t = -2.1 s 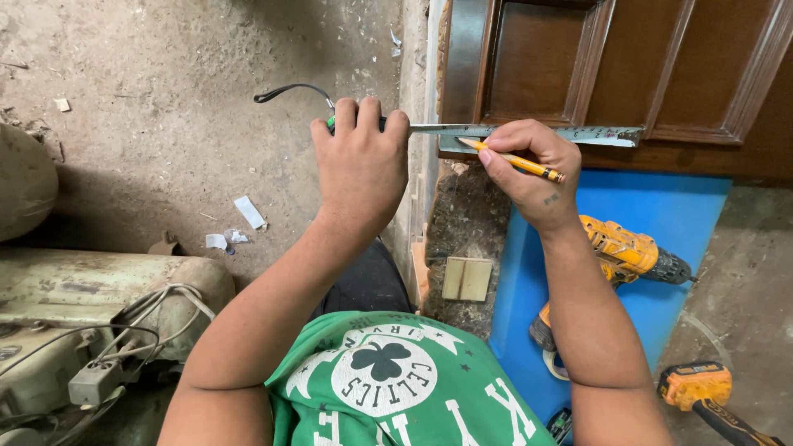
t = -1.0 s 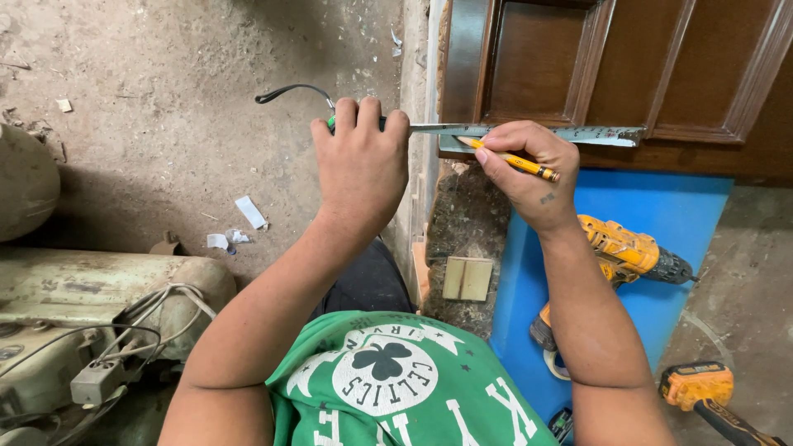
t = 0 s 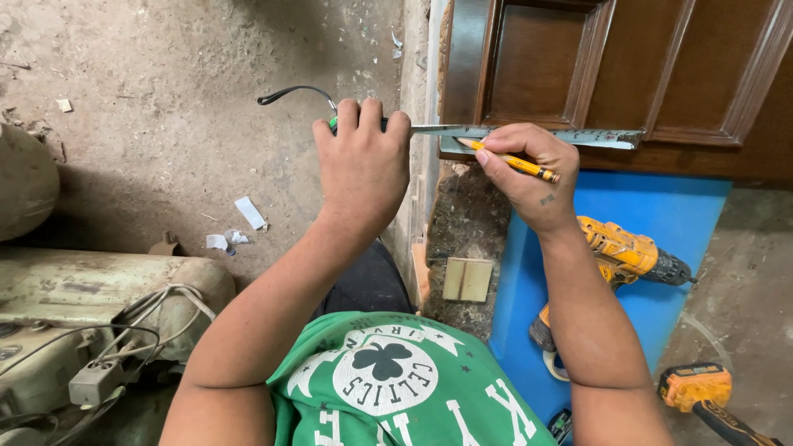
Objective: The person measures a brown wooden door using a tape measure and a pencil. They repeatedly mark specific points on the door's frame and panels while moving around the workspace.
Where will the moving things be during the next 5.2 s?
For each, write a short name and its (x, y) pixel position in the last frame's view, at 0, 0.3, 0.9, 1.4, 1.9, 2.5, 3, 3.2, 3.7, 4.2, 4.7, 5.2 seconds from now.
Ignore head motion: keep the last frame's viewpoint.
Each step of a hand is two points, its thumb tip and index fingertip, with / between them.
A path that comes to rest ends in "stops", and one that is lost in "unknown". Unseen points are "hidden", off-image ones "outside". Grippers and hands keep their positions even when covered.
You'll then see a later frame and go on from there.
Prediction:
green and black tape measure: (383, 125) (383, 125) (383, 124) (383, 124) (385, 124) (384, 119) (483, 81) (491, 109) (478, 93) (481, 88) (474, 89) (474, 89)
yellow pencil: (509, 160) (509, 161) (509, 160) (509, 161) (510, 160) (561, 150) (580, 301) (544, 253) (465, 208) (461, 203) stops
left hand: (397, 129)/(388, 142) (399, 130)/(388, 144) (398, 130)/(389, 143) (399, 130)/(389, 142) (402, 130)/(389, 141) (399, 126)/(390, 139) (472, 84)/(463, 70) (480, 111)/(485, 90) (479, 103)/(471, 102) (491, 79)/(470, 91) (459, 67)/(468, 93) (455, 69)/(467, 94)
right hand: (477, 152)/(487, 147) (477, 152)/(487, 147) (475, 152)/(487, 147) (476, 152)/(487, 146) (477, 151)/(487, 148) (541, 149)/(540, 140) (558, 259)/(581, 251) (527, 235)/(541, 225) (465, 185)/(472, 187) (462, 180)/(466, 180) (459, 187)/(455, 187) (455, 189)/(456, 187)

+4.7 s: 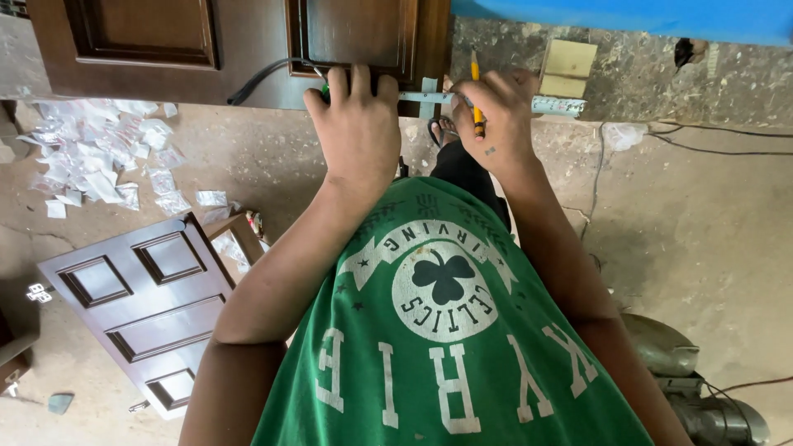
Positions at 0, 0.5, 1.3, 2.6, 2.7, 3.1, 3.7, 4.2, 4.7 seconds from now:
green and black tape measure: (374, 93) (374, 92) (376, 93) (376, 93) (374, 94) (439, 33) outside outside outside
yellow pencil: (477, 97) (477, 96) (477, 95) (483, 94) (483, 93) (616, 15) outside outside (505, 93)
metal combination square: outside outside outside outside outside outside outside outside (463, 152)
left hand: (358, 110)/(379, 101) (360, 112)/(380, 102) (363, 110)/(381, 101) (372, 88)/(382, 103) (372, 86)/(381, 101) (491, 65)/outside outside (771, 16)/outside (489, 176)/(448, 169)
right hand: (459, 96)/(459, 102) (461, 98)/(459, 99) (456, 99)/(458, 94) (451, 102)/(463, 85) (451, 101)/(463, 83) (569, 27)/(579, 3) outside outside (510, 152)/(493, 115)

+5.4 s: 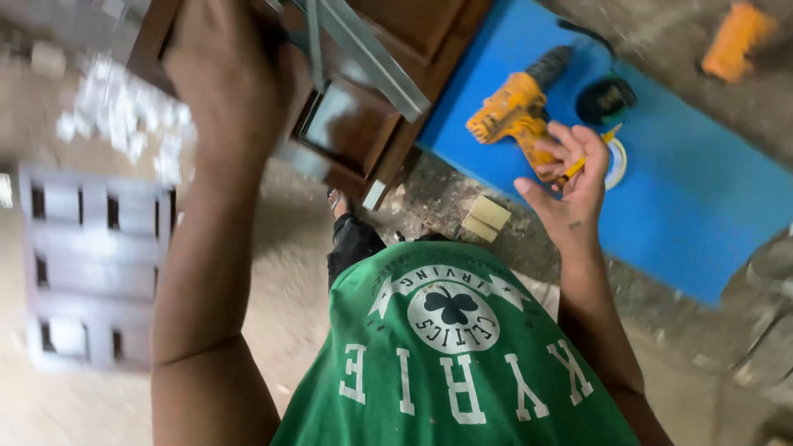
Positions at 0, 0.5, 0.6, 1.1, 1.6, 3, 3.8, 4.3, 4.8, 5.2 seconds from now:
yellow pencil: (585, 159) (499, 337) (465, 363) (291, 346) hidden (224, 264) (226, 262) (235, 258) (268, 254) (335, 188)
metal combination square: (332, 31) outside (507, 8) (429, 182) (412, 195) (403, 207) (398, 215) stops
left hand: (264, 43)/(250, 11) outside outside (427, 167)/(440, 152) (418, 181)/(420, 182) (412, 194)/(412, 195) (404, 203)/(408, 198) (402, 207)/(409, 194) (401, 205)/(405, 195) (402, 203)/(405, 202)
right hand: (523, 181)/(569, 133) (508, 318)/(502, 310) (474, 345)/(470, 336) (307, 334)/(304, 328) (258, 285)/(256, 281) (234, 257)/(235, 254) (237, 254)/(238, 251) (247, 249)/(249, 251) (279, 246)/(284, 249) (331, 184)/(342, 188)

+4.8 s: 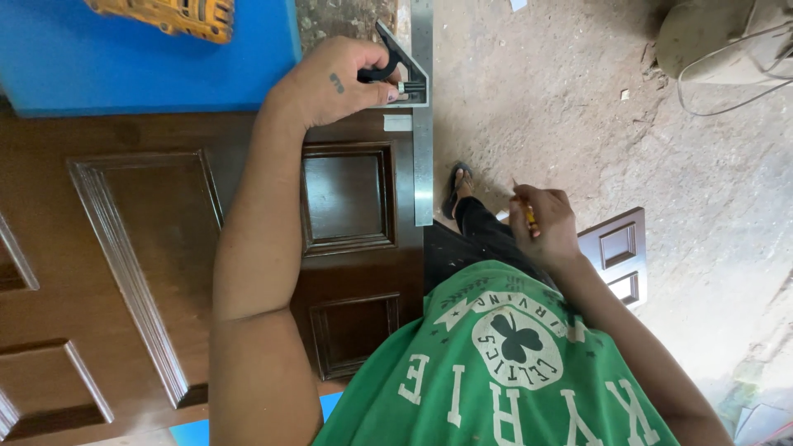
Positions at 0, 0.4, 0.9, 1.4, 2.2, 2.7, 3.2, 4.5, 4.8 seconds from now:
yellow pencil: (528, 211) (424, 189) (414, 167) (412, 162) (413, 164) (411, 159) (601, 136) outside outside
metal combination square: (414, 84) (410, 86) (412, 85) (412, 85) (412, 85) (412, 85) outside outside outside
left hand: (397, 92)/(380, 94) (394, 92)/(389, 89) (395, 91)/(384, 91) (395, 92)/(375, 93) (393, 91)/(383, 91) (392, 93)/(386, 92) outside outside outside
right hand: (512, 204)/(513, 197) (421, 195)/(420, 183) (413, 179)/(408, 166) (410, 172)/(405, 161) (412, 179)/(405, 168) (412, 172)/(403, 162) (591, 134)/(594, 121) outside outside

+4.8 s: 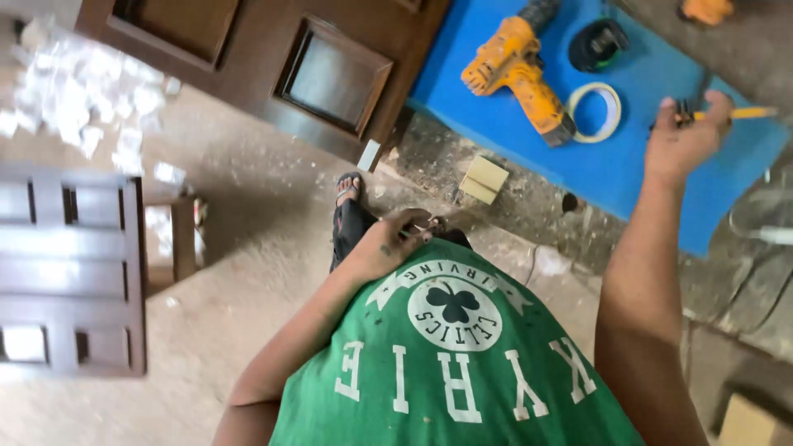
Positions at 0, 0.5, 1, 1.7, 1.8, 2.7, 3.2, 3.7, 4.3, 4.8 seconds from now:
green and black tape measure: (597, 45) (604, 44) (433, 244) (294, 191) (279, 178) (313, 126) (314, 124) (325, 128) (318, 122) (319, 124)
yellow pencil: (731, 114) (663, 28) (470, 221) (476, 199) (459, 212) (491, 200) (501, 205) (509, 211) (476, 187) (435, 172)
metal combination square: (689, 111) (604, 184) stops
left hand: (430, 237)/(432, 220) (455, 256)/(441, 226) (465, 278)/(450, 206) (289, 195)/(294, 193) (276, 180)/(277, 176) (294, 115)/(297, 117) (280, 118)/(301, 116) (295, 124)/(311, 121) (306, 113)/(308, 121) (310, 116)/(308, 123)
right hand: (662, 103)/(696, 92) (574, 76)/(608, 35) (438, 270)/(444, 218) (461, 195)/(465, 192) (436, 201)/(449, 191) (472, 188)/(479, 184) (477, 190)/(488, 185) (486, 198)/(497, 193) (491, 196)/(492, 164) (431, 167)/(430, 153)

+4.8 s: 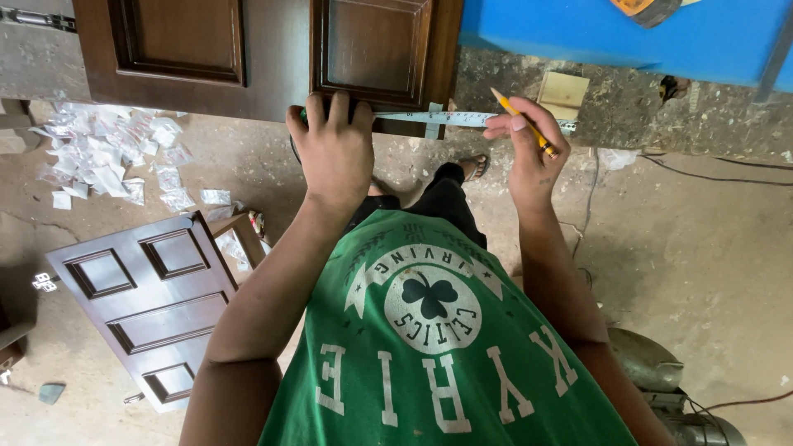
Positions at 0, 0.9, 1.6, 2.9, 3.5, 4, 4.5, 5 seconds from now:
green and black tape measure: (374, 115) (374, 115) (374, 114) (375, 115) (374, 115) (376, 116) (375, 116) (348, 129)
yellow pencil: (523, 123) (482, 144) (482, 147) (473, 145) (473, 144) (473, 146) (504, 143) (616, 134)
left hand: (358, 109)/(359, 117) (357, 106)/(360, 116) (354, 105)/(359, 115) (351, 107)/(359, 119) (352, 108)/(359, 119) (351, 108)/(360, 119) (350, 108)/(360, 120) (346, 134)/(340, 131)
right hand: (518, 118)/(509, 101) (468, 135)/(470, 132) (465, 137)/(469, 137) (457, 133)/(458, 131) (457, 133)/(457, 131) (456, 134)/(458, 131) (484, 127)/(482, 121) (607, 122)/(607, 100)

